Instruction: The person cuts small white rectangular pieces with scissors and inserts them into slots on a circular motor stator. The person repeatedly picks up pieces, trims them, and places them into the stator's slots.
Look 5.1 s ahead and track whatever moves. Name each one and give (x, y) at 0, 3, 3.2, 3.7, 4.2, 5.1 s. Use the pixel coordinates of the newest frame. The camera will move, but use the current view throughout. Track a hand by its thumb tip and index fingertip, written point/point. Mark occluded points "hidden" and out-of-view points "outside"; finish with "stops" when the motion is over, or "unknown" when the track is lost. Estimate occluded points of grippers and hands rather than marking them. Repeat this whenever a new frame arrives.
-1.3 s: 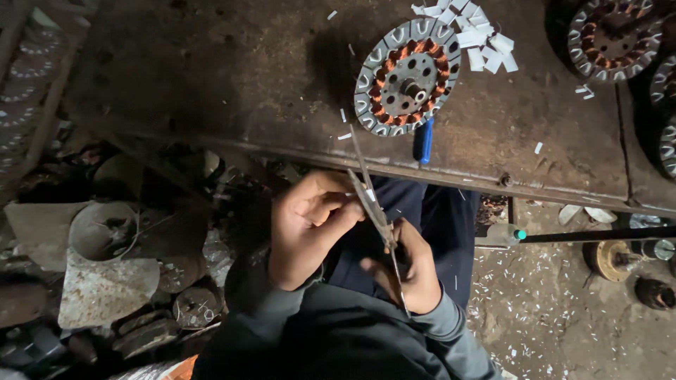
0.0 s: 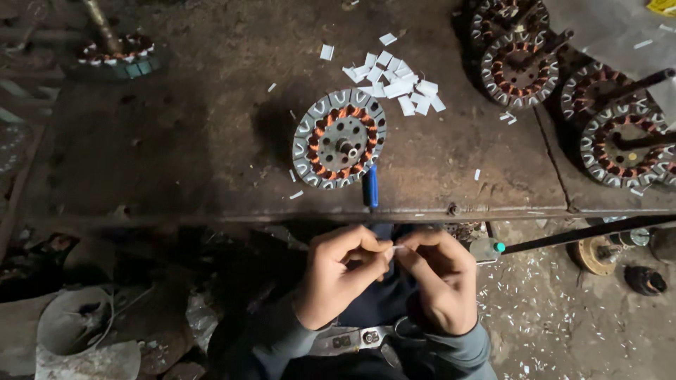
copper-wound stator with white slot liners: (339, 139) (318, 129) (315, 138) (324, 134) (339, 133) (337, 138)
left hand: (387, 255)/(381, 254) (348, 93)/(340, 91) (325, 93)/(316, 91) (331, 81)/(326, 84) (332, 96)/(316, 64) (425, 204)/(445, 186)
right hand: (405, 253)/(405, 247) (343, 88)/(339, 67) (346, 95)/(341, 79) (385, 91)/(387, 67) (450, 119)/(443, 108) (416, 355)/(417, 344)

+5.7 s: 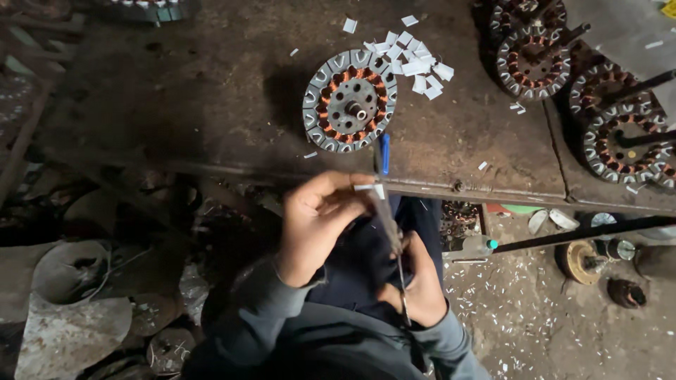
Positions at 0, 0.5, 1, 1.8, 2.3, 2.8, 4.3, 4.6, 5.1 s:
large metal scissors: (394, 245) (386, 244) (383, 251) (373, 271) (382, 273) (371, 293) (365, 294) stops
copper-wound stator with white slot liners: (350, 101) (350, 101) (350, 101) (350, 101) (350, 101) (350, 101) (350, 101) (340, 113) (365, 142)
small white insulation piece: (370, 190) (360, 192) (366, 193) (330, 187) (376, 228) (334, 210) (370, 199) (379, 79) (374, 103)
left hand: (364, 199)/(367, 179) (362, 200)/(361, 191) (356, 202)/(358, 189) (323, 195)/(323, 180) (365, 234)/(367, 221) (362, 238)/(359, 222) (364, 201)/(354, 200) (354, 59)/(336, 15) (364, 140)/(375, 102)
right hand: (372, 292)/(394, 258) (369, 262)/(378, 268) (361, 265)/(378, 268) (355, 308)/(372, 281) (365, 292)/(385, 276) (395, 318)/(407, 320) (378, 207)/(387, 188) (386, 90)/(391, 93) (396, 137)/(403, 134)

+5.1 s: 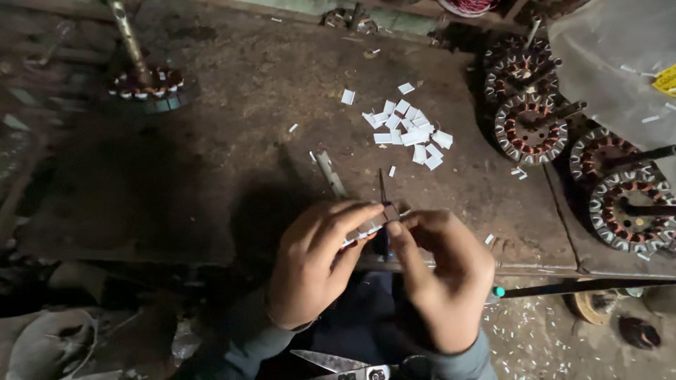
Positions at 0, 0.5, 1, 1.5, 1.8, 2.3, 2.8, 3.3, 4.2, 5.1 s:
large metal scissors: (374, 372) (374, 372) (374, 372) (374, 372) (374, 372) (374, 372) (374, 372) outside (405, 340) (393, 358)
copper-wound stator with white slot liners: (364, 225) (368, 230) (341, 249) (360, 282) (358, 249) (342, 195) (352, 194) stops
small white insulation piece: (373, 189) (370, 219) (367, 250) (369, 270) hidden hidden hidden hidden hidden hidden
small white insulation piece: hidden hidden hidden hidden hidden (418, 164) (428, 210) (416, 245) (396, 305) (349, 284)
left hand: (366, 236)/(376, 204) (364, 239)/(373, 213) (359, 264)/(331, 238) (366, 288)/(351, 265) (364, 258)/(355, 234) (325, 173)/(325, 153) (444, 276)/(451, 242) (434, 269)/(438, 256) (380, 316)/(380, 296) (348, 294)/(348, 282)
right hand: (398, 227)/(406, 224) (399, 224)/(410, 215) (377, 252)/(386, 231) (382, 275)/(405, 260) (380, 246)/(389, 220) (419, 174)/(421, 149) (462, 301)/(463, 269) outside outside/(396, 344) outside

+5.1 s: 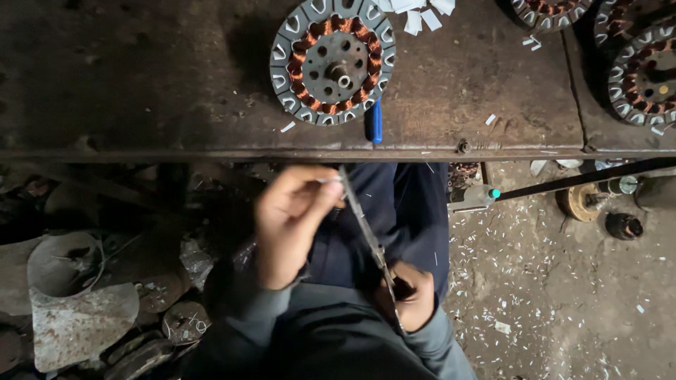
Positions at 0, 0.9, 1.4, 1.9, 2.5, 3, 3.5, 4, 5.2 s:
large metal scissors: (380, 256) (361, 277) stops
copper-wound stator with white slot liners: (333, 60) (333, 60) (333, 60) (333, 60) (349, 84) (364, 103) (369, 112) (362, 100) (352, 155)
small white insulation piece: (333, 182) (373, 191) (377, 190) (340, 162) (369, 80) (373, 89) (378, 97) (383, 105) (366, 137)
left hand: (332, 192)/(332, 180) (365, 199)/(368, 187) (369, 200)/(367, 196) (342, 160)/(324, 158) (337, 95)/(337, 56) (356, 119)/(359, 79) (369, 126)/(375, 87) (351, 111)/(357, 71) (360, 161)/(350, 120)
right hand: (382, 287)/(388, 285) (406, 229)/(410, 214) (389, 197)/(389, 191) (348, 173)/(356, 157) (369, 95)/(383, 89) (392, 122)/(400, 105) (398, 119)/(413, 106) (380, 123)/(400, 111) (384, 148)/(394, 123)

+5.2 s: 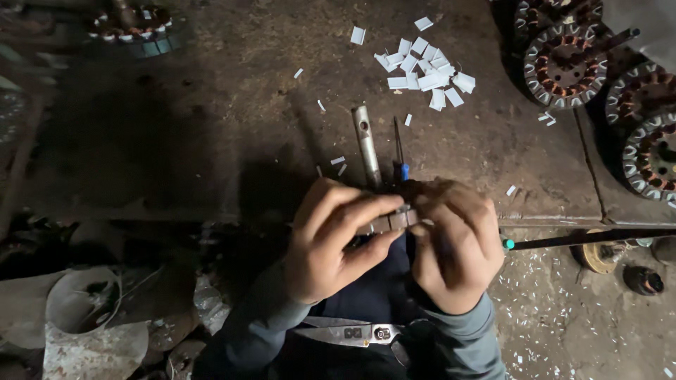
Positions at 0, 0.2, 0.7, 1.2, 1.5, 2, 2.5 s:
copper-wound stator with white slot liners: (387, 220) (390, 227) (384, 216) (390, 217) (453, 223) (597, 379) outside
left hand: (399, 230)/(394, 198) (400, 238)/(396, 212) (389, 225)/(385, 199) (398, 249)/(408, 225) (411, 271)/(424, 201) (561, 149)/(546, 105) (608, 154)/(607, 111)
right hand: (419, 217)/(430, 199) (414, 222)/(424, 208) (397, 220)/(410, 201) (364, 149)/(357, 179) (511, 182)/(497, 209) outside outside

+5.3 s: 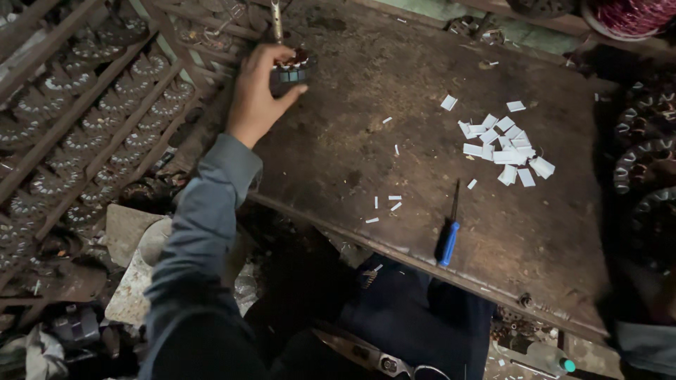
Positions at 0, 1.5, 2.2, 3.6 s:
copper-wound stator with empty outer slots: (283, 68) (411, 222) (410, 211) (399, 196)
blue-handled screwdriver: (452, 230) (547, 263) (556, 275) hidden
left hand: (303, 89)/(288, 57) (454, 213)/(454, 184) (440, 190)/(437, 182) (423, 170)/(423, 171)
right hand: (642, 218)/(647, 217) (546, 267)/(549, 250) (533, 288)/(530, 282) (523, 322)/(501, 297)

